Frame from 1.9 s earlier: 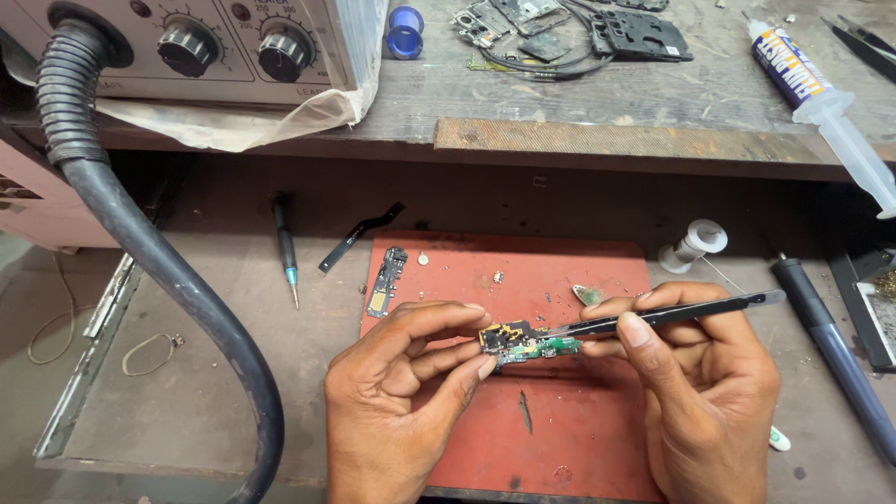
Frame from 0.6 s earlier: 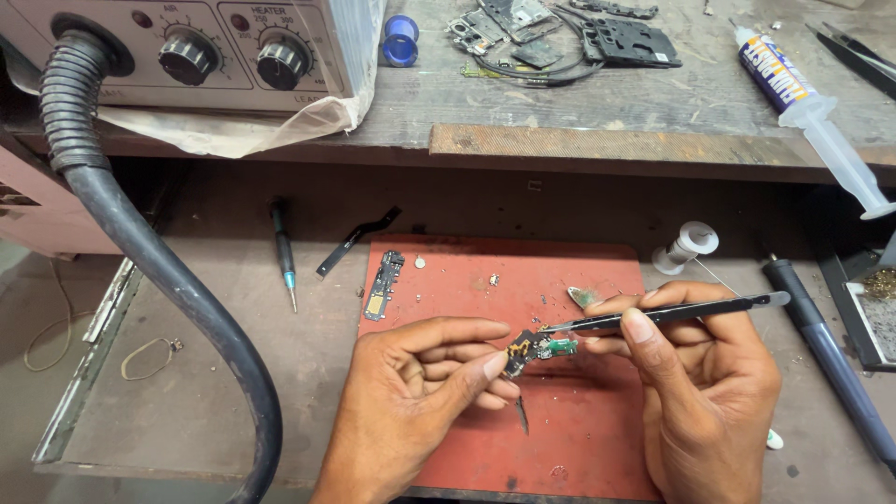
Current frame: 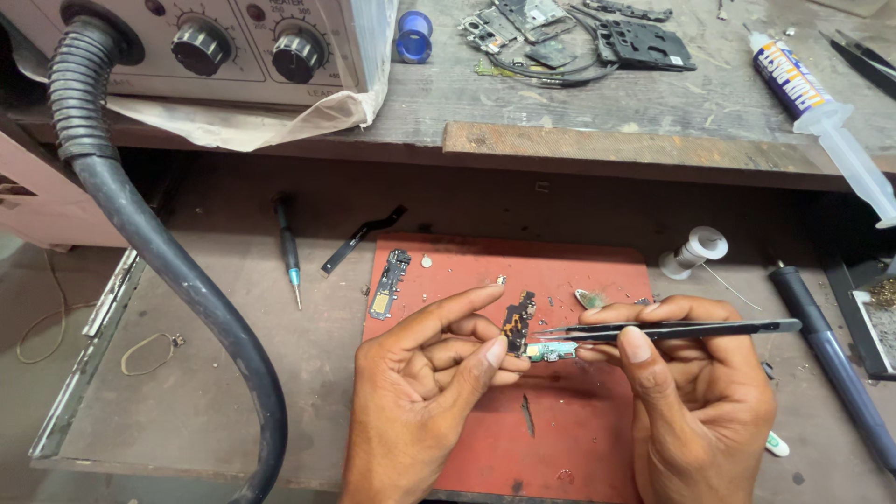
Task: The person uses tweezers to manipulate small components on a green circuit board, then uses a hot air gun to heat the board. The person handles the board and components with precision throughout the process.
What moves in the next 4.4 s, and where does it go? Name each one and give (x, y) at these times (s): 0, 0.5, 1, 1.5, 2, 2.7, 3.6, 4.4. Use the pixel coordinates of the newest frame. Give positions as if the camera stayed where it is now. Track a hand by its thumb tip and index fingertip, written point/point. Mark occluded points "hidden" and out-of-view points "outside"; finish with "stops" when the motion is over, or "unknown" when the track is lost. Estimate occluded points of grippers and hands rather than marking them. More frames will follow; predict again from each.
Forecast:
metal tweezers: (668, 330) (658, 334) (656, 331) (664, 338) (681, 376) (667, 360) (654, 353) (660, 358)
black circuit board with orange traces: (518, 322) (511, 315) (511, 316) (510, 320) (509, 328) (517, 336) (507, 323) (500, 320)
left hand: (497, 348)/(499, 285) (493, 340)/(499, 308) (492, 339)/(500, 312) (497, 337)/(500, 326) (491, 344)/(498, 328) (496, 349)/(508, 337) (491, 341)/(495, 325) (487, 339)/(491, 328)
right hand: (630, 336)/(649, 313) (625, 337)/(640, 311) (623, 333)/(640, 308) (624, 335)/(643, 318) (623, 357)/(661, 353) (630, 361)/(650, 363) (632, 358)/(644, 344) (637, 367)/(650, 356)

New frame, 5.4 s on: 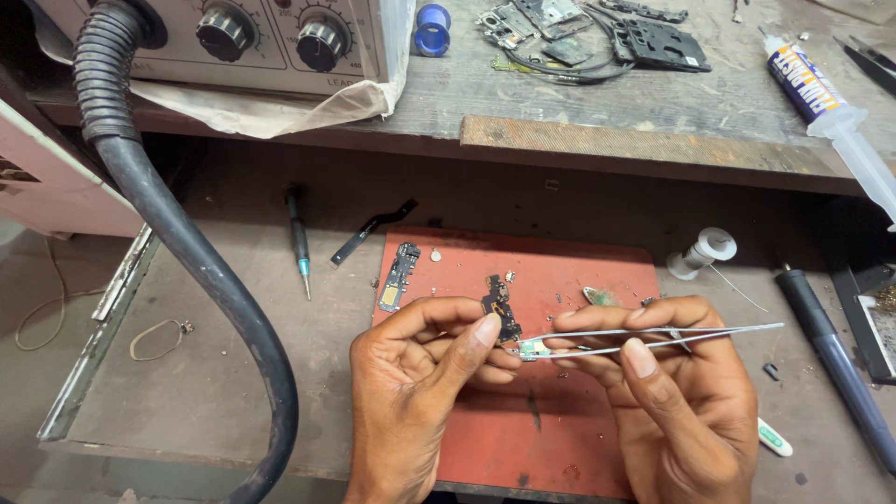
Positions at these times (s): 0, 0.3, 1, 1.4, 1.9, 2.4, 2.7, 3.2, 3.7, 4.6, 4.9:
metal tweezers: (661, 337) (664, 323) (671, 328) (676, 330) (670, 328) (662, 353) (660, 356) (656, 360) (662, 358) (640, 351) (651, 367)
black circuit board with orange traces: (500, 308) (496, 312) (504, 323) (502, 324) (497, 323) (492, 314) (502, 323) (507, 329) (515, 334) (519, 334) (513, 330)
left hand: (487, 329)/(490, 312) (481, 329)/(486, 316) (488, 340)/(496, 327) (486, 342)/(494, 329) (483, 339)/(489, 326) (478, 330)/(483, 318) (486, 334)/(493, 324) (492, 342)/(498, 332) (506, 348)/(504, 336) (509, 351)/(504, 336) (501, 347)/(502, 335)
right hand: (640, 352)/(635, 317) (658, 336)/(646, 303) (619, 347)/(638, 305) (647, 336)/(638, 312) (675, 324)/(641, 319) (602, 369)/(636, 317) (600, 372)/(649, 337) (595, 371)/(643, 343) (609, 366)/(650, 344) (608, 366)/(629, 349) (595, 382)/(627, 349)

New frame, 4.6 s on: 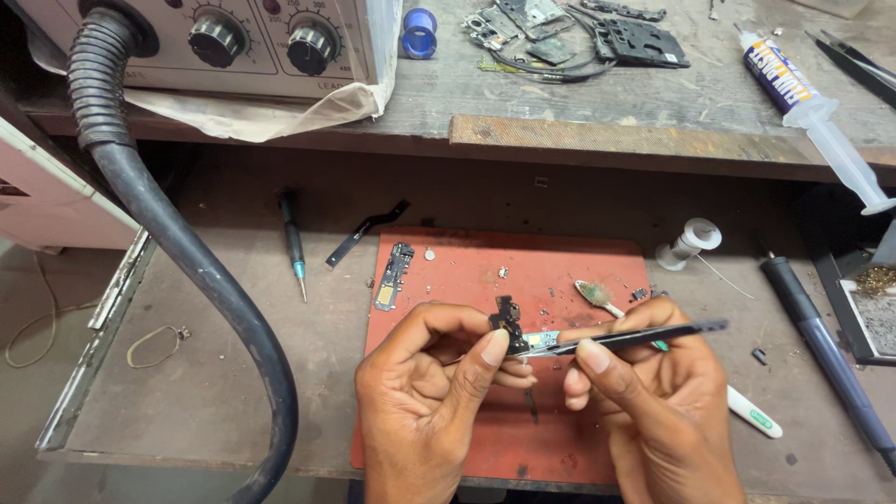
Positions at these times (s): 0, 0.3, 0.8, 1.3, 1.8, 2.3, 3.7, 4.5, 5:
metal tweezers: (627, 339) (637, 353) (638, 365) (629, 349) (619, 344) (611, 333) (623, 331) (588, 360) (601, 350)
black circuit board with orange traces: (508, 325) (502, 322) (512, 333) (521, 334) (528, 334) (512, 316) (499, 319) (524, 333) (532, 336)
left hand: (499, 341)/(494, 328) (491, 338)/(492, 327) (495, 343)/(502, 344) (508, 350)/(512, 342) (513, 343)/(518, 336) (502, 330)/(503, 318) (487, 325)/(493, 330) (513, 347)/(518, 340) (517, 351)/(517, 328)
right hand: (597, 354)/(617, 338) (585, 370)/(614, 336) (573, 376)/(604, 362) (581, 361)/(597, 359) (578, 351)/(595, 362) (569, 342)/(573, 341) (624, 316)/(592, 330) (556, 367)/(544, 355) (567, 357)/(557, 337)

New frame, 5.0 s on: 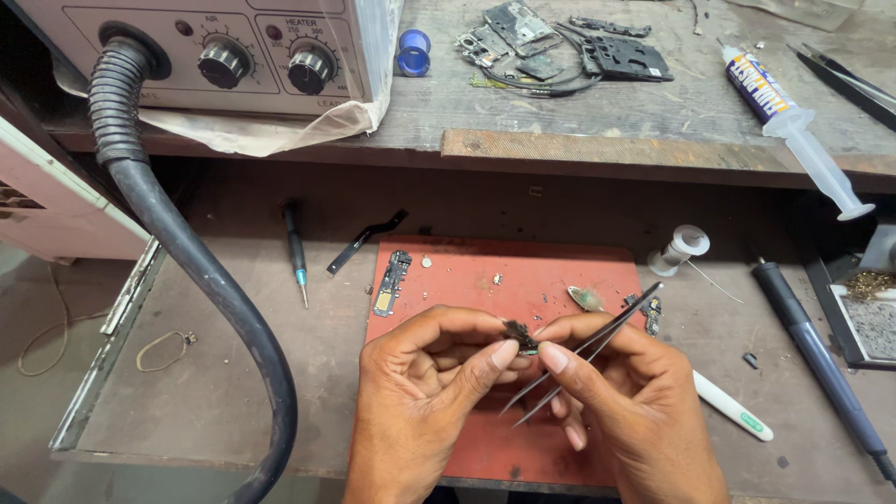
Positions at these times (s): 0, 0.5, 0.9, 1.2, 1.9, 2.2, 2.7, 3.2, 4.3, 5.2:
metal tweezers: (588, 349) (594, 350) (594, 351) (583, 356) (584, 358) (588, 357) (589, 354) (628, 342) (600, 335) (585, 349)
black circuit board with orange traces: (521, 336) (510, 346) (513, 341) (510, 340) (516, 347) (519, 341) (521, 334) (496, 324) (477, 323) (485, 323)
left hand: (506, 350)/(506, 328) (519, 360)/(514, 300) (510, 359)/(499, 281) (515, 354)/(497, 275) (519, 360)/(503, 272) (518, 364)/(499, 276) (509, 350)/(488, 275) (485, 347)/(472, 284) (471, 337)/(466, 294) (475, 374)/(487, 309)
right hand: (555, 356)/(546, 337) (547, 366)/(549, 338) (573, 345)/(563, 332) (574, 347)/(554, 344) (565, 356)/(547, 346) (567, 351)/(551, 344) (570, 347)/(556, 341) (624, 312)/(579, 319) (576, 330)/(563, 325) (552, 359)/(553, 341)

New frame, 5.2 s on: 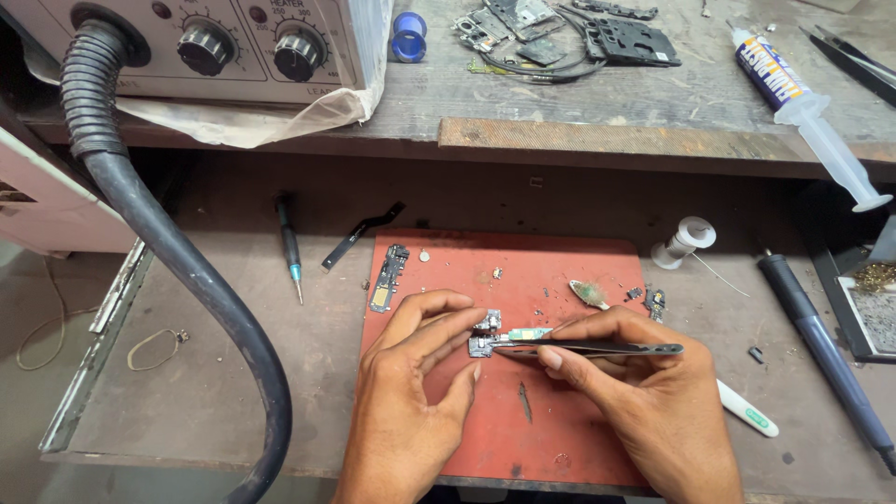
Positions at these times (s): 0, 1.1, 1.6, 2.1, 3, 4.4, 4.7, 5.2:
metal tweezers: (588, 347) (620, 328) (628, 320) (642, 319) (655, 331) (621, 393) (623, 380) (632, 329)
black circuit board with orange traces: (484, 321) (461, 325) (465, 329) (474, 326) (478, 320) (462, 282) (463, 280) (477, 288)
dark circuit board with silver components: (483, 346) (486, 332) (490, 335) (499, 335) (502, 333) (474, 335) (474, 336) (486, 344)
left hand: (475, 373)/(487, 306) (467, 346)/(472, 312) (471, 350)/(478, 316) (477, 352)/(482, 312) (477, 341)/(487, 307) (459, 320)/(450, 272) (458, 320)/(450, 271) (474, 330)/(467, 275)
right hand: (554, 357)/(555, 338) (584, 326)/(585, 319) (609, 309)/(604, 313) (622, 307)/(614, 310) (630, 321)/(624, 319) (569, 384)/(590, 370) (579, 368)/(594, 356) (619, 320)/(609, 316)

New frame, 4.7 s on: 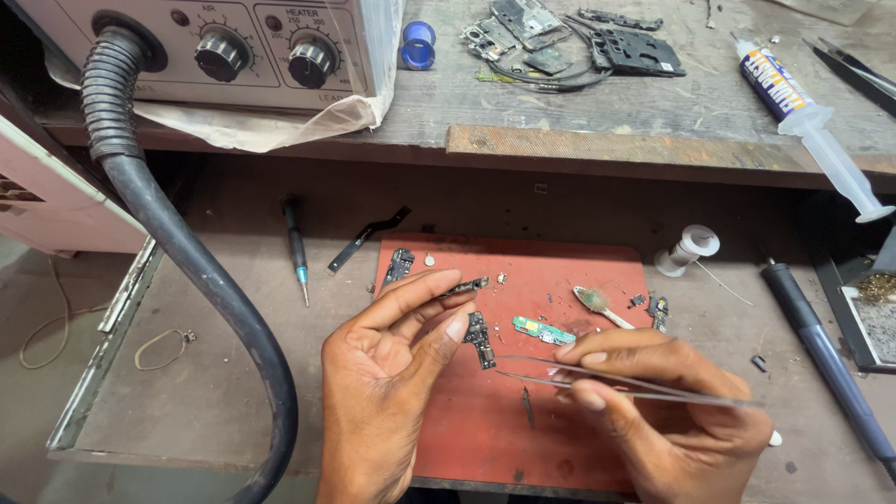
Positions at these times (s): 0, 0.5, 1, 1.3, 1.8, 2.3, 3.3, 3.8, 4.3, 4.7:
metal tweezers: (627, 386) (637, 336) (636, 336) (633, 336) (638, 342) (626, 389) (628, 396) (632, 400) (633, 403) (645, 407)
black circuit board with orange traces: (469, 286) (482, 293) (494, 300) (499, 303) (505, 304) (494, 298) (494, 281) stops
dark circuit board with silver components: (480, 340) (492, 349) (498, 353) (507, 357) (513, 356) (496, 334) (494, 321) stops
left hand: (464, 325)/(456, 276) (479, 335)/(473, 281) (484, 341)/(483, 285) (492, 343)/(490, 288) (496, 345)/(493, 291) (471, 324)/(485, 285) (479, 328)/(482, 271) (477, 329)/(480, 270) (479, 331)/(479, 275) (505, 347)/(486, 276)
right hand: (583, 374)/(598, 362) (624, 326)/(614, 323) (621, 328)/(612, 321) (618, 328)/(608, 324) (624, 330)/(617, 330) (582, 379)/(603, 366) (582, 381)/(603, 371) (584, 384)/(602, 374) (583, 386)/(604, 380) (596, 386)/(613, 376)

